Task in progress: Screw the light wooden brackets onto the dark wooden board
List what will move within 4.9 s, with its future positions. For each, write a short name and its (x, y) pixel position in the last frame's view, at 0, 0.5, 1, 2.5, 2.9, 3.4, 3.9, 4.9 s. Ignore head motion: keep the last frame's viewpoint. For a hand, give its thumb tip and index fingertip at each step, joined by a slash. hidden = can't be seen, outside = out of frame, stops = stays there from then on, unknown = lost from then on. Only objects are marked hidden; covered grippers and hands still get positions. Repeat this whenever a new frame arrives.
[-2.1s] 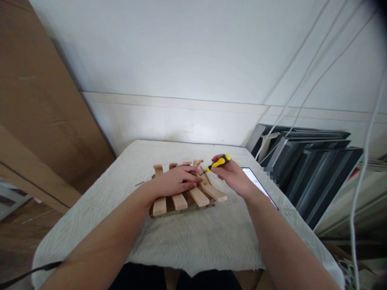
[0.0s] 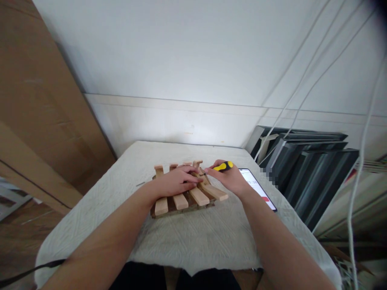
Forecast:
yellow and black screwdriver: (220, 168) (218, 166) (215, 163) (220, 163) (219, 162) (214, 167) (222, 173) (214, 177)
left hand: (197, 185)/(204, 185) (197, 185)/(204, 185) (196, 185)/(203, 184) (197, 185)/(202, 186) (194, 180)/(199, 182) (155, 148)/(157, 153) (165, 158)/(160, 171) (141, 187)/(139, 186)
right hand: (205, 170)/(209, 173) (207, 170)/(207, 170) (208, 165)/(212, 169) (212, 161)/(217, 174) (216, 157)/(211, 165) (213, 161)/(210, 167) (221, 168)/(215, 172) (216, 170)/(211, 177)

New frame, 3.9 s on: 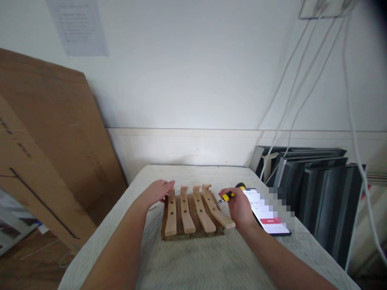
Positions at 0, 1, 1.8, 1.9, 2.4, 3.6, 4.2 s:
yellow and black screwdriver: (231, 194) (224, 198) (226, 187) (224, 189) (231, 187) (225, 190) (220, 184)
left hand: (178, 181)/(173, 193) (155, 211)/(154, 209) (216, 203)/(214, 208) (216, 203)/(215, 207) (212, 205)/(213, 208) (211, 207)/(208, 211) (209, 207)/(208, 210)
right hand: (229, 189)/(224, 194) (225, 192)/(221, 199) (229, 182)/(223, 187) (228, 183)/(222, 188) (234, 180)/(225, 189) (218, 187)/(221, 196) (216, 188)/(213, 182)

